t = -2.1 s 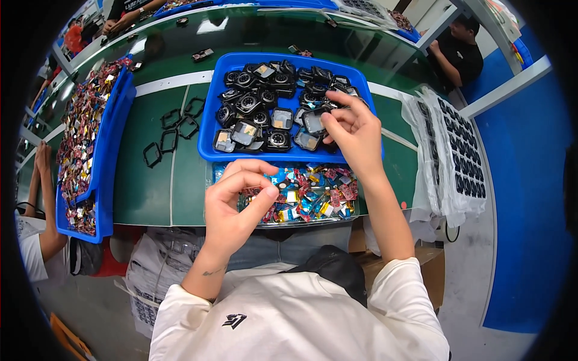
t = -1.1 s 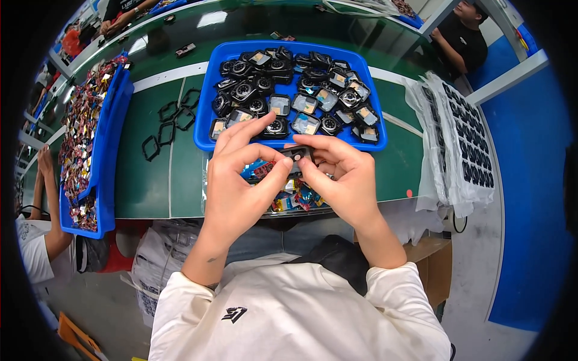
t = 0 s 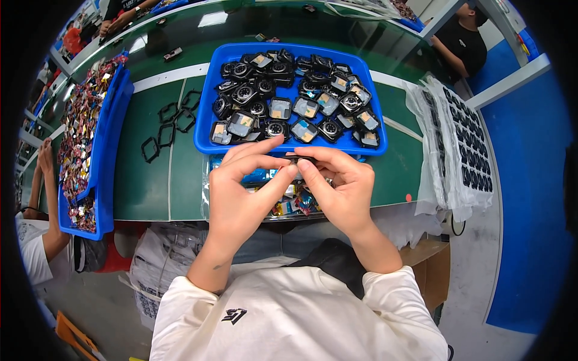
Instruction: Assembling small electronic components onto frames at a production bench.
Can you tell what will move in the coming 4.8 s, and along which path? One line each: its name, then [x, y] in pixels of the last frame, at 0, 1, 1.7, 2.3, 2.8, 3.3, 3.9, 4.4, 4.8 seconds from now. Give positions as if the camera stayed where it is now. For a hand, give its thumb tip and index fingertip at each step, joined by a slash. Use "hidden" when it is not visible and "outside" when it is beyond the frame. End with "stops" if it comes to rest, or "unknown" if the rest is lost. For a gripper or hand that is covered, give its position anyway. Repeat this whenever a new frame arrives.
black smartwatch case: [298, 162] [304, 168] [365, 40] [344, 52] stops
red circuit board with battery: [282, 171] [298, 187] [365, 50] hidden hidden hidden hidden hidden hidden
red circuit board with battery: hidden hidden hidden hidden [271, 191] [276, 201] [274, 210] [274, 218] [265, 216]
left hand: [287, 170]/[284, 166] [289, 173]/[276, 174] [202, 180]/[200, 182] [225, 183]/[219, 188] [263, 195]/[257, 188] [266, 205]/[262, 201] [277, 214]/[274, 206] [289, 220]/[285, 217] [277, 215]/[275, 212]
right hand: [302, 166]/[299, 150] [304, 177]/[311, 160] [370, 44]/[374, 46] [376, 20]/[359, 33] [290, 197]/[284, 180] [293, 197]/[297, 193] [305, 195]/[309, 195] [302, 212]/[305, 220] [301, 182]/[302, 175]

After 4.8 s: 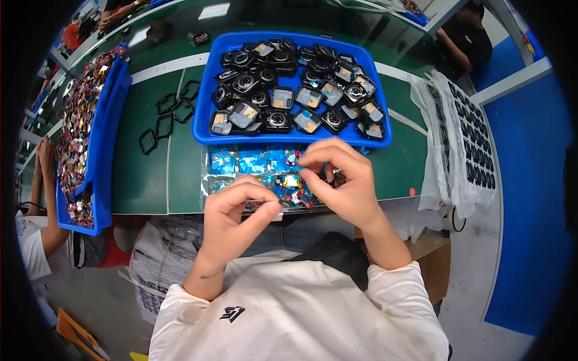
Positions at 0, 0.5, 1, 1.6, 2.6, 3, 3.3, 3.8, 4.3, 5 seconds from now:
black smartwatch case: [307, 121] [308, 121] [301, 149] [296, 165] [296, 163] [302, 167] [367, 47] [384, 54] [360, 30] [360, 30]
red circuit board with battery: [266, 208] [248, 202] [259, 172] [264, 170] [293, 172] [297, 183] [369, 59] [384, 56] [374, 50] [374, 50]
left hand: [279, 208]/[277, 205] [270, 201]/[268, 201] [281, 171]/[278, 168] [280, 166]/[277, 165] [286, 171]/[282, 167] [291, 176]/[277, 169] [181, 166]/[199, 164] [188, 166]/[197, 179] [213, 168]/[211, 160] [284, 160]/[296, 146]
right hand: [304, 173]/[305, 166] [315, 117]/[319, 107] [310, 150]/[307, 129] [298, 170]/[293, 149] [301, 168]/[313, 161] [300, 177]/[301, 157] [373, 45]/[372, 41] [388, 51]/[391, 59] [339, 110]/[340, 106] [306, 157]/[308, 153]

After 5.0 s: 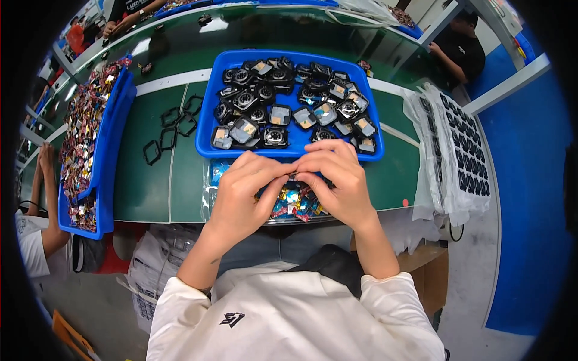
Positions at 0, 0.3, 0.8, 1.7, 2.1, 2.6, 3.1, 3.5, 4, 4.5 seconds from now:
red circuit board with battery: [293, 175] [293, 190] [272, 190] [307, 200] [291, 208] [286, 195] [287, 196] [284, 204] [281, 221] [298, 227]
left hand: [281, 177]/[292, 164] [276, 196]/[292, 185] [279, 187]/[272, 183] [298, 201]/[300, 192] [289, 203]/[291, 202] [279, 198]/[281, 196] [274, 201]/[278, 193] [274, 208]/[285, 201] [277, 228]/[284, 225] [284, 228]/[291, 226]
right hand: [302, 174]/[303, 171] [298, 188]/[301, 184] [295, 188]/[298, 180] [313, 204]/[313, 192] [297, 207]/[302, 204] [301, 193]/[303, 185] [297, 195]/[298, 187] [316, 176]/[314, 176] [312, 200]/[311, 194] [294, 236]/[295, 214]

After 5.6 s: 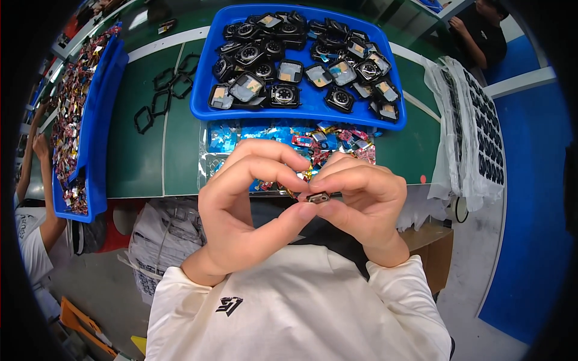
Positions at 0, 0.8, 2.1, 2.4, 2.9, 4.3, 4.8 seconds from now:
black smartwatch case: [340, 99] [340, 99] [340, 99] [343, 92] [347, 131] [306, 171] [307, 168]
red circuit board with battery: [314, 197] [312, 213] [285, 175] [274, 178] [273, 182] [268, 173] [272, 175]
left hand: [309, 207]/[299, 187] [308, 207]/[296, 184] [286, 180]/[279, 175] [288, 178]/[280, 176] [297, 181]/[292, 180] [289, 175]/[284, 172] [291, 174]/[285, 169]
right hand: [310, 206]/[311, 188] [310, 214]/[307, 191] [335, 136]/[342, 108] [342, 99]/[344, 81] [342, 129]/[344, 113] [302, 177]/[295, 158] [305, 170]/[299, 157]

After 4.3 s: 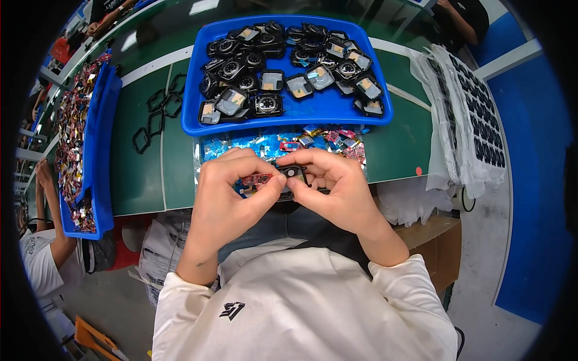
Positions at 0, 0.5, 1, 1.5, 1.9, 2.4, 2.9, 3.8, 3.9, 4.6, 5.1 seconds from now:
black smartwatch case: [292, 175] [292, 172] [297, 172] [292, 172] [287, 177] [247, 16] [293, 17] [274, 8] stops
red circuit board with battery: [257, 180] [261, 182] [271, 184] [285, 177] [284, 189] [259, 35] [294, 23] hidden hidden hidden hidden
red circuit board with battery: hidden hidden hidden hidden hidden hidden hidden [290, 158] [291, 156] [320, 156] [304, 170]
left hand: [277, 181]/[273, 177] [280, 180]/[274, 175] [276, 185]/[271, 178] [280, 181]/[280, 179] [288, 185]/[280, 176] [247, 18]/[241, 24] [289, 19]/[276, 14] [283, 166]/[282, 155] [290, 161]/[288, 154] [284, 176]/[280, 167] [276, 181]/[270, 182]
right hand: [291, 181]/[282, 163] [293, 174]/[286, 162] [299, 169]/[295, 155] [300, 172]/[298, 159] [298, 182]/[295, 166] [365, 123]/[369, 120] [364, 117]/[367, 118] [345, 130]/[349, 125] [343, 134]/[347, 124] [334, 158]/[332, 149] [302, 177]/[300, 165]

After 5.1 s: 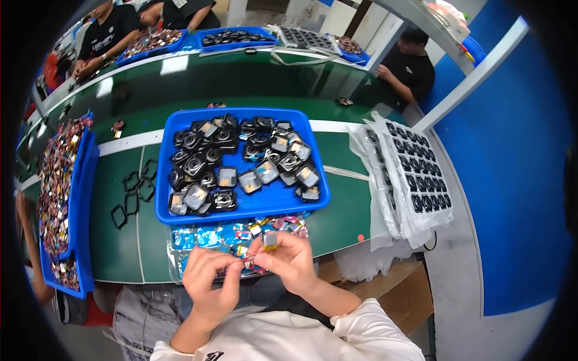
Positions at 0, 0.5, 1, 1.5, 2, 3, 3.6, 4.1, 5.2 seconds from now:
red circuit board with battery: [260, 251] [254, 253] [249, 256] [245, 260] [247, 275] [260, 278] [228, 256] [213, 257] [225, 263]
black smartwatch case: [309, 193] [309, 193] [309, 193] [309, 193] [309, 193] [309, 193] [309, 193] [309, 193] [274, 218]
left hand: [238, 261]/[234, 262] [245, 266]/[244, 257] [246, 267]/[241, 259] [244, 269]/[244, 264] [247, 275]/[246, 266] [260, 280]/[257, 275] [234, 249]/[232, 247] [226, 251]/[224, 251] [244, 253]/[242, 252]
right hand: [258, 257]/[256, 248] [258, 263]/[257, 256] [259, 256]/[254, 237] [262, 256]/[261, 244] [262, 262]/[260, 254] [264, 280]/[268, 276] [243, 272]/[245, 246] [270, 226]/[271, 218] [273, 207]/[274, 192]

